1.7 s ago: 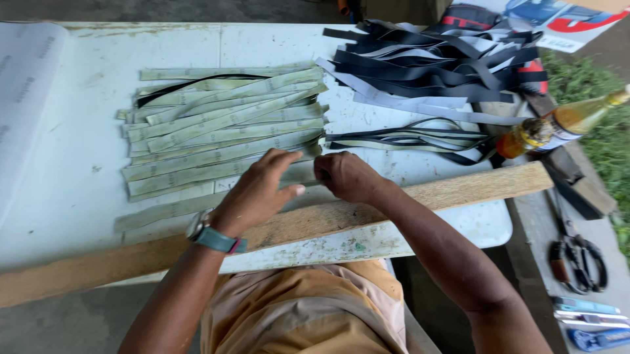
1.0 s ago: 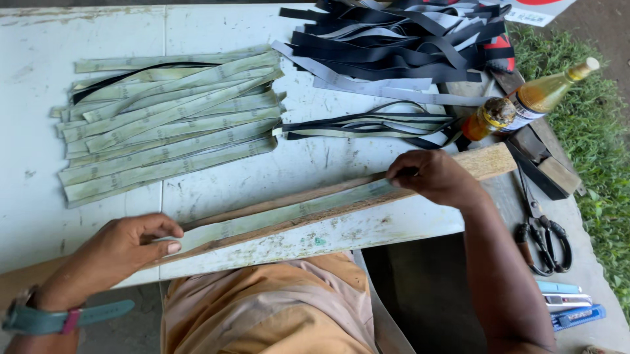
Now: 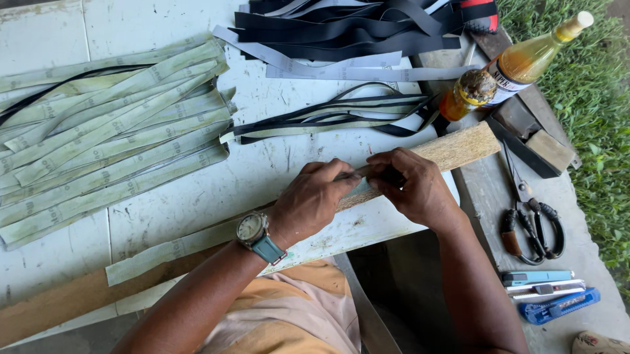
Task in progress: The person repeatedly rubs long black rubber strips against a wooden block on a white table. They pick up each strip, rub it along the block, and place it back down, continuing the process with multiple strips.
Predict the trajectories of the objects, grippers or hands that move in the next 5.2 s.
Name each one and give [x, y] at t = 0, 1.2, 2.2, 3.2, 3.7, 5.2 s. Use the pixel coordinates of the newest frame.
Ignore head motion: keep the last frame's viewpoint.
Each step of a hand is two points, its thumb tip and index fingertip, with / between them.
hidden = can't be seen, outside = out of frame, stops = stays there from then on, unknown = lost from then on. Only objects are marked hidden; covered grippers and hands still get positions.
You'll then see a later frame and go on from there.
black rubber strip with pale green backing: [233, 231] [237, 230] [240, 227] [243, 222] [250, 219] [360, 185]
left hand: [339, 192]/[357, 179] [342, 204]/[338, 196] [315, 216]/[317, 206] [276, 229]/[281, 216] [260, 236]/[268, 223] [343, 200]/[348, 192]
right hand: [373, 182]/[372, 163] [377, 215]/[361, 184] [361, 225]/[343, 194] [332, 233]/[304, 201] [317, 241]/[289, 207] [394, 215]/[377, 180]

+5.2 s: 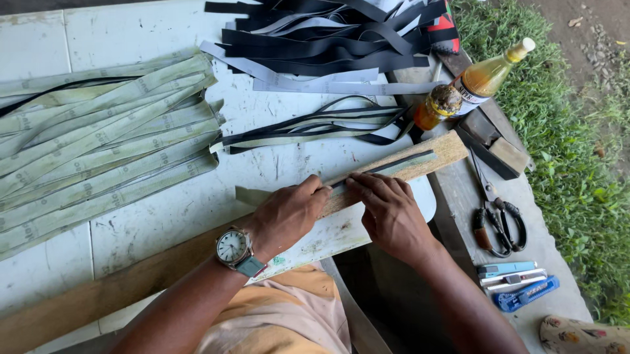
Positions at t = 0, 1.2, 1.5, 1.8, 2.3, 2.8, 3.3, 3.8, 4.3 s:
black rubber strip with pale green backing: [336, 188] [315, 194] [308, 200] [310, 194] [302, 197] [301, 204] [299, 205] [306, 204] [311, 203]
left hand: [320, 203]/[324, 195] [300, 211]/[298, 208] [289, 217]/[289, 210] [284, 219]/[284, 213] [277, 210]/[281, 208] [267, 223]/[267, 223] [261, 231]/[260, 231] [249, 244]/[252, 239] [241, 241]/[252, 229]
right hand: [369, 214]/[351, 182] [341, 224]/[320, 188] [337, 225]/[315, 190] [331, 229]/[306, 194] [326, 228]/[301, 197] [319, 229]/[294, 199] [310, 246]/[281, 215] [303, 245]/[278, 210] [296, 251]/[273, 217]

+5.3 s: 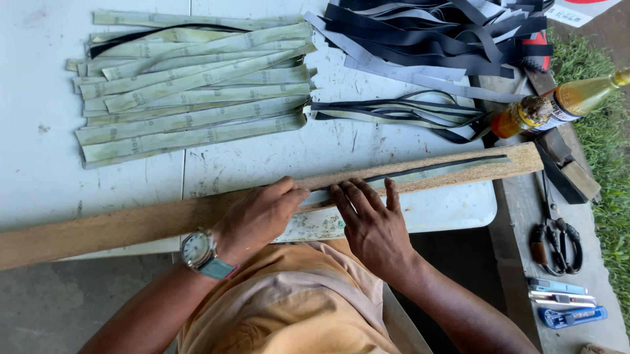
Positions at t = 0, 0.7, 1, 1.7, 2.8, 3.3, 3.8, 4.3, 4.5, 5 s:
black rubber strip with pale green backing: [389, 178] [395, 179] [399, 178] [404, 176] [409, 175] [408, 176] [406, 174] [401, 171] [398, 174] [395, 177]
left hand: [293, 202]/[307, 191] [306, 201]/[309, 187] [319, 194]/[315, 197] [305, 209]/[313, 195] [277, 202]/[280, 193] [285, 207]/[290, 201] [290, 219]/[303, 193] [304, 215]/[309, 192] [310, 219]/[310, 193] [310, 216]/[309, 193]
right hand: [348, 216]/[337, 184] [360, 214]/[343, 176] [353, 223]/[335, 196] [346, 217]/[332, 184] [344, 214]/[313, 188] [344, 215]/[314, 189] [356, 219]/[330, 182] [382, 213]/[361, 176] [413, 207]/[393, 168] [477, 204]/[463, 162]

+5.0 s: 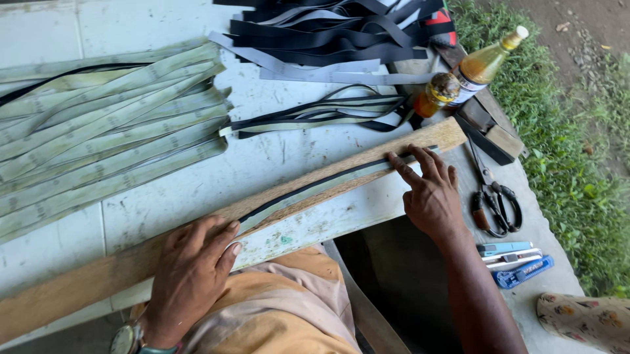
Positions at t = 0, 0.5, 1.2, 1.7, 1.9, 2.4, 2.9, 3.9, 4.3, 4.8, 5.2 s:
black rubber strip with pale green backing: [330, 183] [338, 187] [364, 104] [380, 88] [347, 79] stops
black rubber strip with pale green backing: [110, 186] [110, 186] [110, 186] [110, 186] [110, 186] [121, 176] [119, 175] [33, 143] [11, 157] [139, 254] [187, 235]
left hand: [238, 248]/[234, 224] [232, 236]/[224, 229] [265, 139]/[264, 133] [246, 185]/[241, 179] [188, 210]/[187, 201] [109, 259]/[106, 254] [231, 143]/[225, 133] outside outside [209, 221]/[211, 186] [221, 247]/[225, 210]
right hand: [412, 193]/[389, 155] [441, 161]/[439, 149] [459, 64]/[456, 55] [404, 82]/[407, 70] [334, 101]/[331, 90] [233, 130]/[226, 120] [248, 129]/[241, 119] [231, 166]/[209, 146] [167, 194]/[161, 138] [239, 206]/[230, 177] [332, 172]/[320, 162]

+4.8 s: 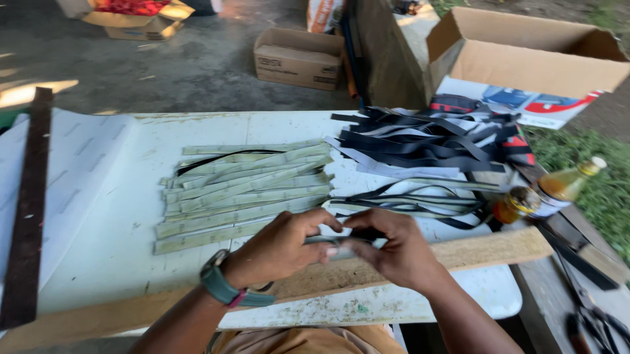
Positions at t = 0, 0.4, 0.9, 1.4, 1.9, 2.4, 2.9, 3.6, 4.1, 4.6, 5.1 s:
black rubber strip with pale green backing: [271, 270] [296, 269] [362, 273] [346, 263] [345, 257] [343, 259] [349, 260] [334, 267] [329, 267] [334, 266] [338, 263]
left hand: [331, 249]/[334, 230] [332, 271]/[337, 250] [281, 286]/[277, 281] [251, 260]/[250, 248] [413, 265]/[416, 251] [416, 265]/[434, 256] [418, 270]/[428, 261] [410, 269]/[410, 264] [401, 272]/[402, 270] [388, 276]/[394, 268] [376, 280]/[382, 273]
right hand: [350, 246]/[347, 226] [414, 245]/[406, 236] [452, 261]/[452, 249] [444, 260]/[440, 252] [450, 261]/[444, 253] [460, 269]/[458, 255] [453, 284]/[456, 248] [446, 289]/[431, 257] [437, 297]/[424, 260] [428, 296]/[415, 260] [419, 301]/[401, 262]

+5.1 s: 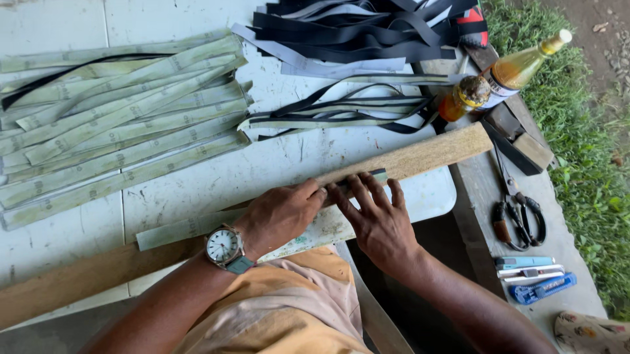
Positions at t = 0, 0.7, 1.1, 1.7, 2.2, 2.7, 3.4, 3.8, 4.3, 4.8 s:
black rubber strip with pale green backing: [256, 209] [264, 211] [264, 209] [267, 211] [282, 205] [349, 182] [341, 191] [339, 193] [343, 193] [338, 195]
left hand: [309, 210]/[314, 200] [286, 218]/[293, 206] [268, 225]/[275, 212] [241, 233]/[255, 216] [232, 233]/[251, 215] [322, 201]/[334, 191] [313, 207]/[324, 192] [308, 205]/[319, 193] [307, 203]/[315, 195] [296, 208]/[303, 201]
right hand: [356, 220]/[335, 185] [333, 224]/[312, 191] [319, 229]/[295, 200] [306, 235]/[276, 206] [376, 187]/[376, 179] [446, 153]/[433, 143] [374, 220]/[355, 184] [362, 222]/[343, 187] [357, 217]/[336, 183] [349, 224]/[329, 188]

